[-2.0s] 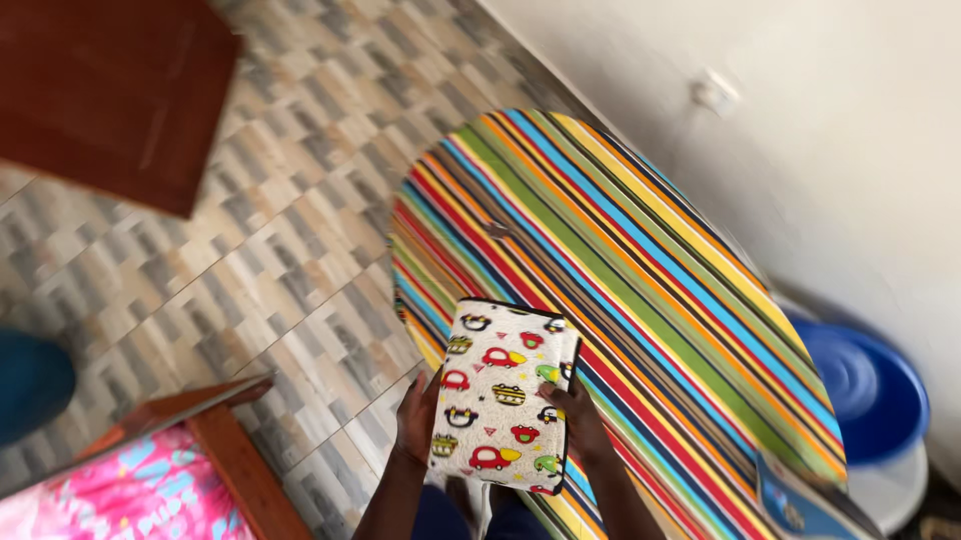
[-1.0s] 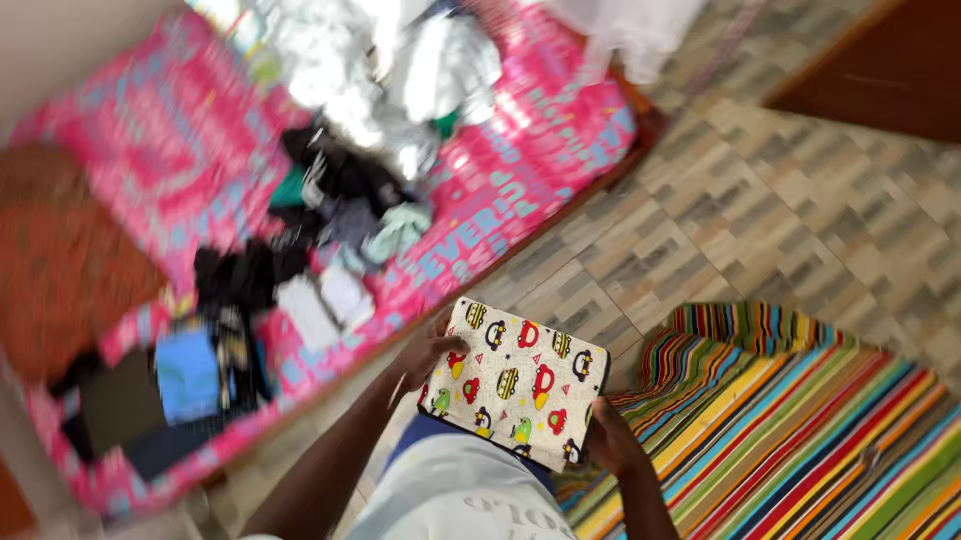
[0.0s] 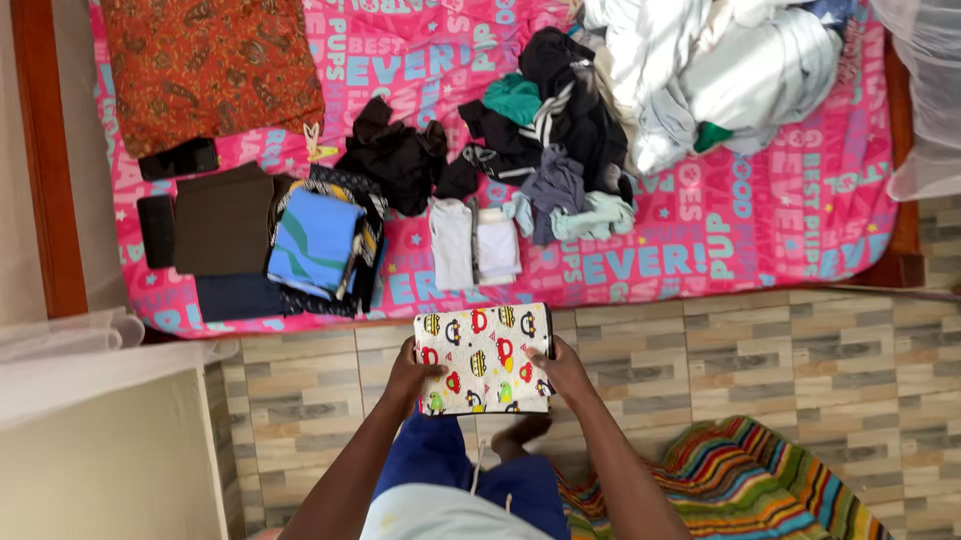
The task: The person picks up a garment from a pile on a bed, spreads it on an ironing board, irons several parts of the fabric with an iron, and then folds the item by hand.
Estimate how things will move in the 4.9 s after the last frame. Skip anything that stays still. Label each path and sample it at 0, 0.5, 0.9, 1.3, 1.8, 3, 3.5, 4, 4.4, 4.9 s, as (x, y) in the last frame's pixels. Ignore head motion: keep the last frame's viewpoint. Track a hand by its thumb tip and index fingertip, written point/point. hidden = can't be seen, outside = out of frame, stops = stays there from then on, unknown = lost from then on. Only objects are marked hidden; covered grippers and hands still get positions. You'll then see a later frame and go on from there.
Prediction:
folded white cloth with cartoon car print: (482, 360) (407, 232) (572, 310) stops
pale mint baby onesie: (589, 219) (589, 219) (540, 206) (526, 212) (679, 230) outside outside outside outside outside
left hand: (445, 371)/(431, 339) (387, 305)/(368, 276) (389, 316)/(350, 297) (389, 336)/(361, 320) (488, 290)/(472, 268) outside outside outside outside outside
right hand: (528, 351)/(530, 344) (471, 294)/(482, 273) (528, 268)/(527, 253) (549, 236)/(546, 231) (651, 233)/(658, 216) outside outside outside outside outside

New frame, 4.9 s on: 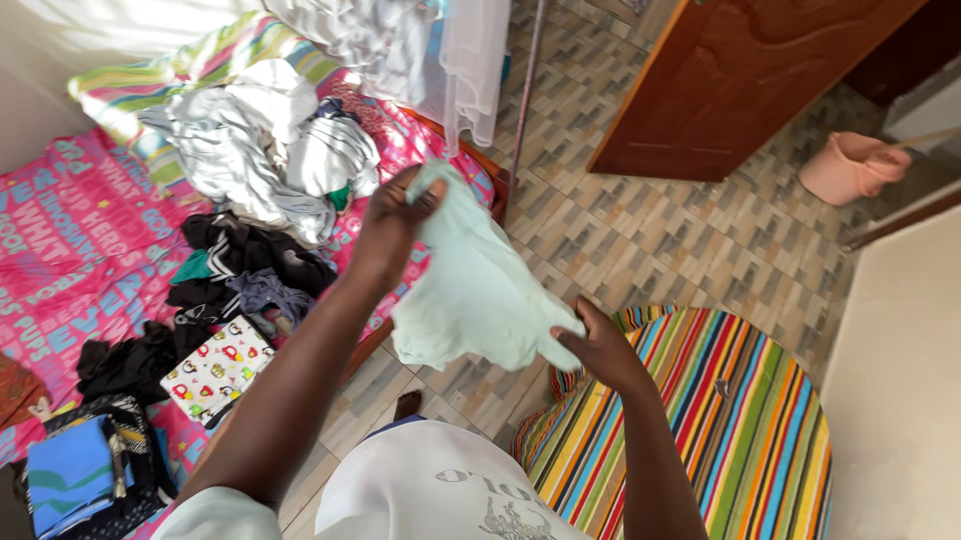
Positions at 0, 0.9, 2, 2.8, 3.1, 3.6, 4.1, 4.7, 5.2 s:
pale mint baby onesie: (473, 293) (532, 307) (611, 319) (707, 435) (736, 449) (824, 450) (782, 437) (731, 444) (777, 499)
left hand: (442, 186)/(453, 186) (461, 209)/(480, 202) (626, 280)/(619, 292) outside (945, 445)/outside (826, 464)/(856, 418) (791, 417)/(802, 416) (819, 474)/(819, 476) outside
right hand: (550, 329)/(556, 317) (612, 325)/(628, 301) (702, 367)/(735, 349) (666, 447)/(652, 462) (705, 464)/(677, 487) (865, 494)/(842, 470) (822, 446)/(838, 442) (748, 470)/(763, 462) (807, 421)/(818, 416)

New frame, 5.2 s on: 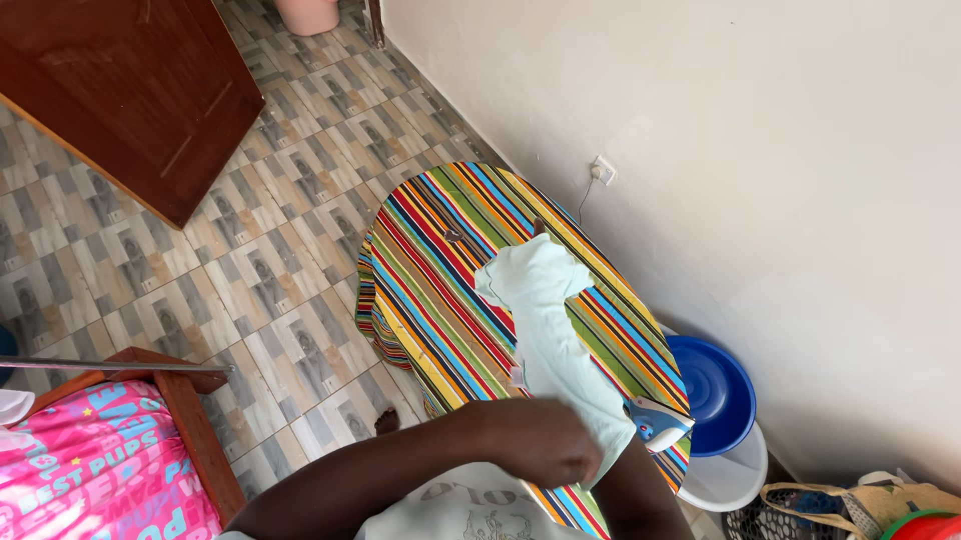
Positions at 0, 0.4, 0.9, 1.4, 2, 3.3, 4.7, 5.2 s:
pale mint baby onesie: (553, 337) (537, 316) (500, 332) (534, 331) (417, 335) (499, 323) (486, 411) (538, 264)
left hand: (570, 472)/(569, 480) (560, 373)/(560, 337) (471, 311)/(457, 281) (498, 316)/(487, 283) (390, 261)/(386, 246) (399, 278)/(378, 270) (395, 358)/(395, 343) (439, 264)/(445, 224)
right hand: (508, 265)/(508, 251) (517, 270)/(516, 257) (548, 318)/(545, 304) (632, 283)/(633, 265) (497, 368)/(489, 359) (617, 320)/(606, 320) (595, 421)/(581, 407) (666, 291)/(657, 274)

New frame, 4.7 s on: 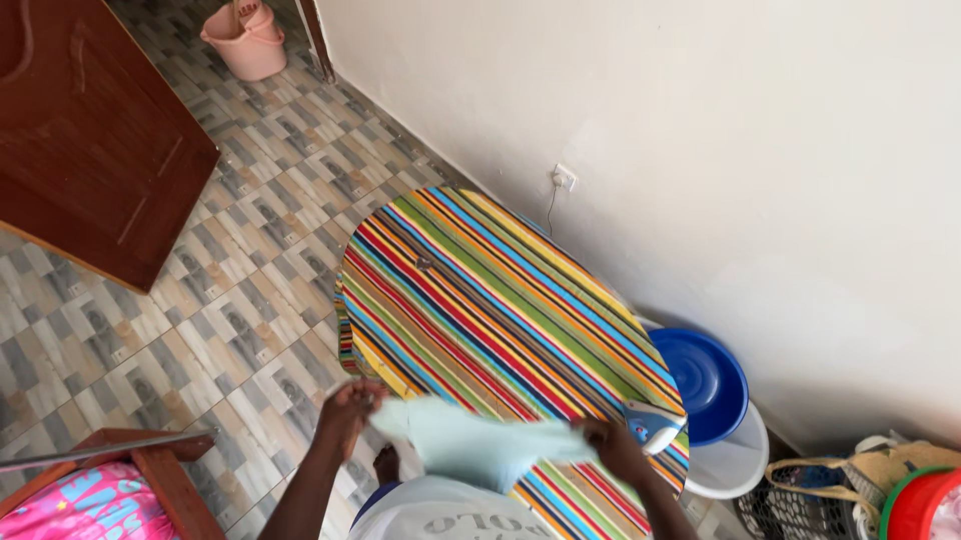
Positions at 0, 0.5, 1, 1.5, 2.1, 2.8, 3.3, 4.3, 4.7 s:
pale mint baby onesie: (478, 442) (503, 290) (512, 393) (492, 384) (502, 325) (494, 302) (540, 310) (518, 350) (520, 348)
left hand: (377, 403)/(374, 388) (397, 308)/(398, 267) (421, 393)/(417, 376) (437, 300)/(424, 291) (441, 365)/(432, 360) (544, 291)/(558, 258) (552, 253)/(546, 246) (451, 340)/(460, 336) (483, 314)/(488, 308)
right hand: (587, 437)/(572, 424) (629, 302)/(618, 286) (604, 397)/(608, 383) (589, 328)/(609, 318) (545, 432)/(545, 435) (505, 365)/(510, 363) (568, 369)/(575, 366) (515, 425)/(522, 401) (560, 395)/(573, 392)

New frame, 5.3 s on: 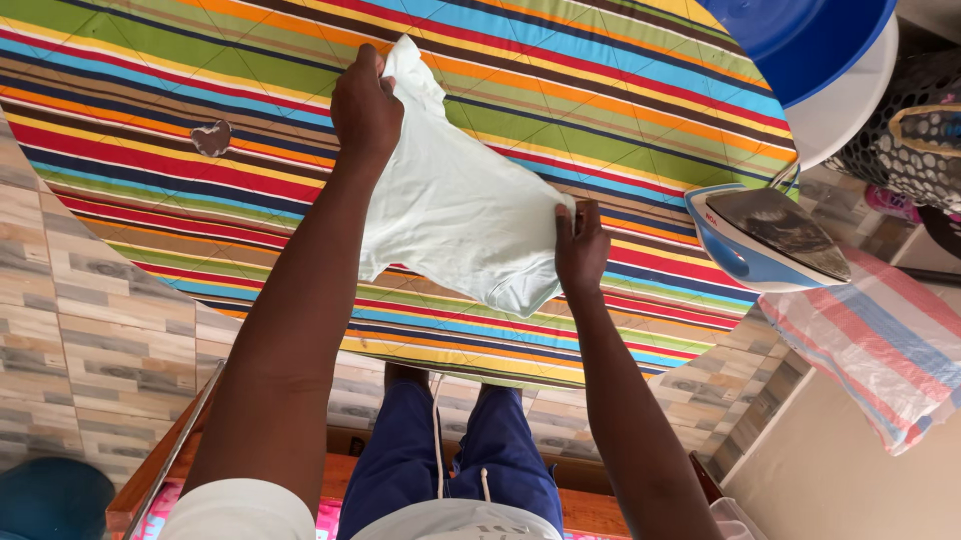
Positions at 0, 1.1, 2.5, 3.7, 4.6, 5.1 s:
pale mint baby onesie: (458, 202) (415, 237) (424, 210) (443, 191) (441, 181) (432, 175)
left hand: (385, 82)/(380, 70) (336, 221)/(326, 226) (332, 233)/(311, 224) (325, 211)/(308, 184) (471, 287)/(466, 285) (463, 292)/(460, 288)
right hand: (560, 207)/(569, 215) (353, 143)/(334, 127) (460, 269)/(462, 262) (554, 288)/(551, 270) (597, 257)/(601, 250) (550, 192)/(568, 161)

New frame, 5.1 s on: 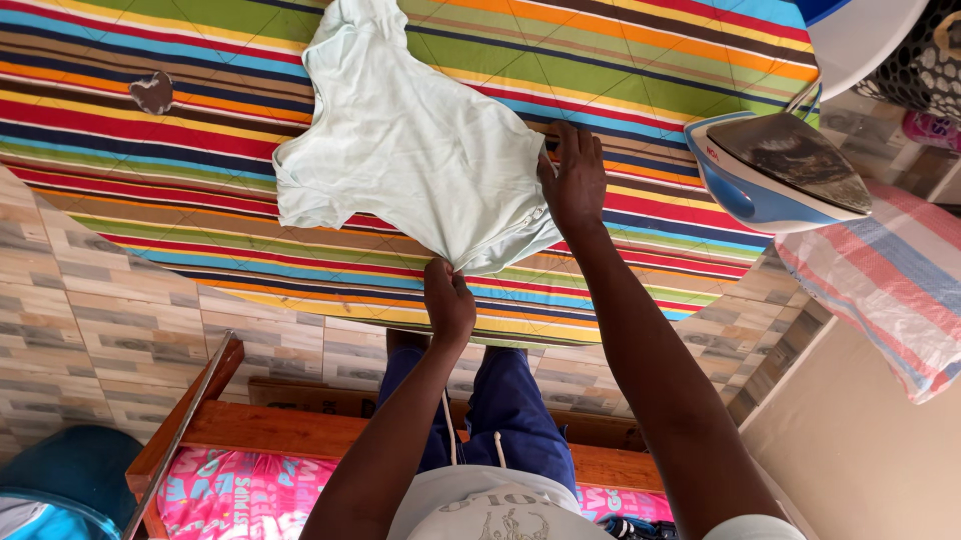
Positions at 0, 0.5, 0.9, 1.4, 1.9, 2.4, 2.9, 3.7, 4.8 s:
pale mint baby onesie: (416, 150) (437, 155) (435, 158) (434, 149) (428, 142) (413, 150) (420, 151) (409, 131) (424, 154)
blue and white iron: (776, 170) (776, 170) (776, 170) (776, 170) (776, 170) (776, 170) (776, 170) (776, 170) (731, 137)
left hand: (458, 272)/(454, 268) (464, 273)/(461, 278) (472, 268)/(455, 258) (518, 223)/(521, 198) (530, 222)/(517, 209) (527, 212)/(520, 206) (550, 229)/(547, 212) (492, 238)/(425, 173) (430, 206)/(402, 180)
right hand: (540, 160)/(556, 125) (584, 127)/(579, 116) (582, 192)/(577, 185) (586, 242)/(581, 236) (583, 213)/(601, 215) (581, 219)/(592, 212) (594, 210)/(601, 209) (452, 149)/(470, 89) (708, 166)/(754, 149)

